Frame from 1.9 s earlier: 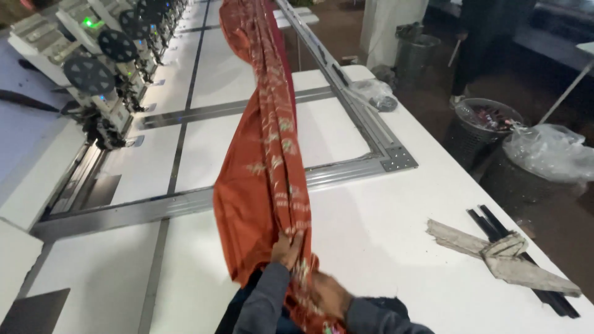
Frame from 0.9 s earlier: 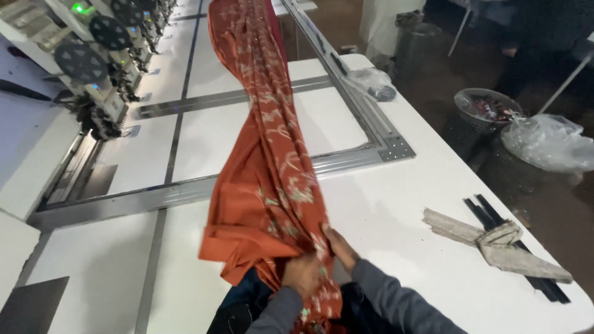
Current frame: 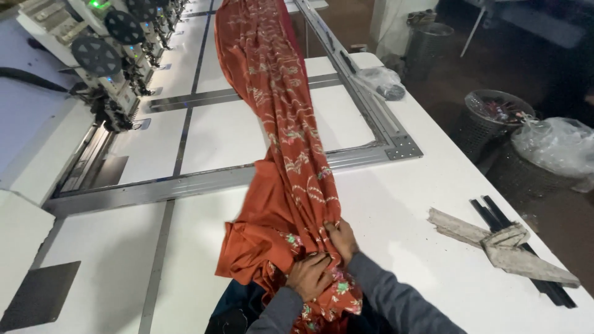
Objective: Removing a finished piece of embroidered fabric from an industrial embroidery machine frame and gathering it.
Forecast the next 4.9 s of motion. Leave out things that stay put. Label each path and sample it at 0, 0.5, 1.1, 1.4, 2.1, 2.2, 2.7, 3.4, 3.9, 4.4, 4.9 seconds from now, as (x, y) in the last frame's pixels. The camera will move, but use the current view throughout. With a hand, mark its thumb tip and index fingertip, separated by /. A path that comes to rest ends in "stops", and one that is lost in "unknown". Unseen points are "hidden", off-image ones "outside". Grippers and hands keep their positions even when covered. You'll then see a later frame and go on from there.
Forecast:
rust-orange embroidered fabric with red edging: (290, 172) (287, 172) (281, 170) (284, 171) (276, 167) (276, 169) (271, 165) (267, 168) (259, 175) (253, 179) (257, 184)
left hand: (328, 270)/(329, 260) (303, 235)/(300, 234) (300, 214)/(280, 216) (300, 222)/(299, 220) (294, 220)/(292, 212) (304, 225)/(307, 222) (288, 208)/(281, 210) (273, 214)/(276, 211) (328, 254)/(324, 256) (300, 216)/(295, 218) (296, 207)/(293, 208)
right hand: (325, 222)/(322, 223) (327, 246)/(324, 255) (312, 245)/(303, 238) (332, 221)/(320, 222) (317, 240)/(316, 247) (329, 208)/(327, 217) (309, 241)/(315, 253) (317, 240)/(310, 241) (323, 198)/(322, 208) (316, 249)/(316, 247) (320, 210)/(317, 212)

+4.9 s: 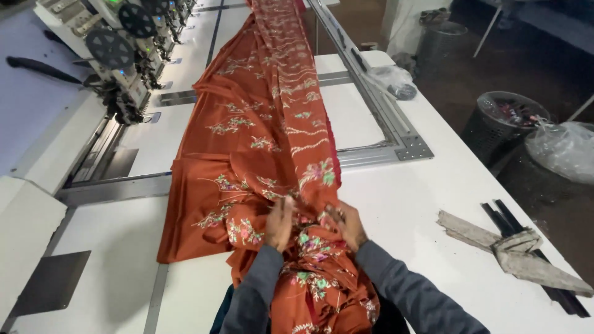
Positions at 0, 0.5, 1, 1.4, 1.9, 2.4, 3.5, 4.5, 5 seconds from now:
rust-orange embroidered fabric with red edging: (265, 176) (267, 175) (267, 176) (275, 177) (275, 180) (278, 181) (280, 188) (285, 187) (290, 181)
left hand: (302, 201)/(299, 202) (321, 228)/(322, 226) (310, 198)/(290, 196) (327, 237)/(333, 226) (303, 197)/(301, 198) (304, 215)/(309, 212) (308, 190)/(302, 193) (315, 177)/(306, 180) (325, 227)/(321, 230)
right hand: (326, 205)/(323, 206) (341, 188)/(332, 195) (325, 260)/(308, 239) (326, 183)/(322, 191) (323, 233)/(321, 234) (321, 209)/(318, 204) (320, 235)/(320, 237) (322, 217)/(316, 212) (320, 172)/(326, 180)

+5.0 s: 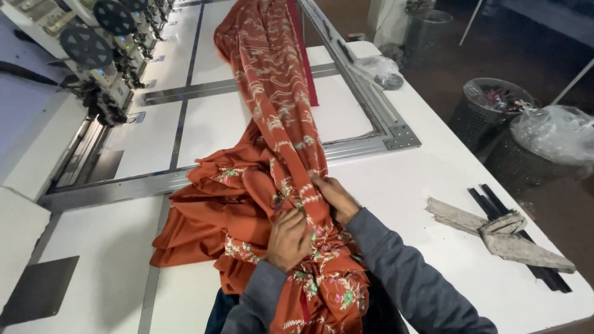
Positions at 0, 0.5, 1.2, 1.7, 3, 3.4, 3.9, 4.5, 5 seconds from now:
rust-orange embroidered fabric with red edging: (274, 181) (274, 179) (280, 177) (272, 182) (280, 181) (276, 179) (272, 182) (273, 192) (279, 195)
left hand: (311, 225)/(308, 228) (283, 170)/(272, 177) (314, 229)/(315, 228) (297, 180)/(280, 184) (278, 184)/(279, 182) (300, 177)/(288, 182) (301, 214)/(302, 207) (285, 176)/(277, 177) (286, 179)/(284, 183)
right hand: (304, 170)/(312, 177) (301, 218)/(299, 219) (302, 182)/(308, 182) (301, 231)/(302, 224) (311, 211)/(318, 213) (303, 228)/(314, 227) (311, 158)/(314, 169) (298, 197)/(305, 201) (306, 213)/(310, 208)

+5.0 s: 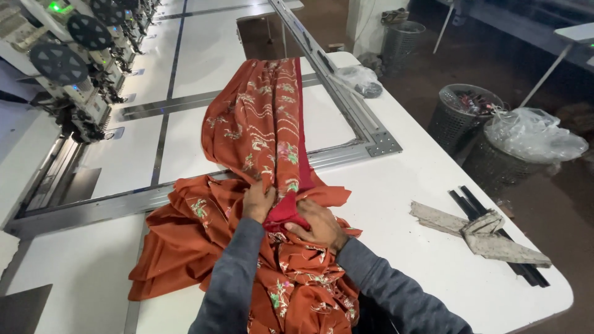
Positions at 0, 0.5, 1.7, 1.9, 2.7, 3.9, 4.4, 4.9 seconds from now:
left hand: (271, 188)/(269, 192) (299, 237)/(298, 231) (273, 196)/(267, 197) (289, 221)/(286, 218) (268, 177)/(258, 180) (291, 216)/(296, 214) (264, 186)/(273, 187) (289, 207)/(292, 204)
right hand: (292, 221)/(295, 216) (296, 181)/(295, 178) (295, 206)/(287, 202) (302, 183)/(298, 179) (293, 227)/(293, 221) (296, 196)/(301, 199) (294, 229)/(301, 223) (282, 187)/(274, 186)

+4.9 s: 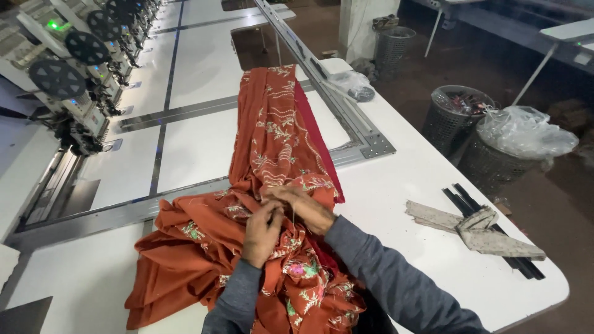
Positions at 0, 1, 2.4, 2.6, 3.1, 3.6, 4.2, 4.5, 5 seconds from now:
rust-orange embroidered fabric with red edging: (260, 213) (259, 218) (262, 223) (264, 223) (265, 221) (264, 227) (266, 233) (265, 235) (266, 243)
left hand: (283, 211)/(286, 208) (289, 232)/(295, 233) (306, 247)/(316, 242) (285, 205)/(294, 203) (279, 194)/(274, 197) (259, 186)/(261, 178) (270, 193)/(276, 183) (274, 212)/(288, 208) (269, 193)/(254, 187)
right hand: (275, 192)/(267, 191) (258, 205)/(248, 186) (295, 195)/(297, 195) (293, 206)/(295, 200) (281, 228)/(284, 220) (297, 212)/(284, 207) (328, 182)/(323, 180) (307, 187)/(304, 188) (296, 241)/(295, 231)

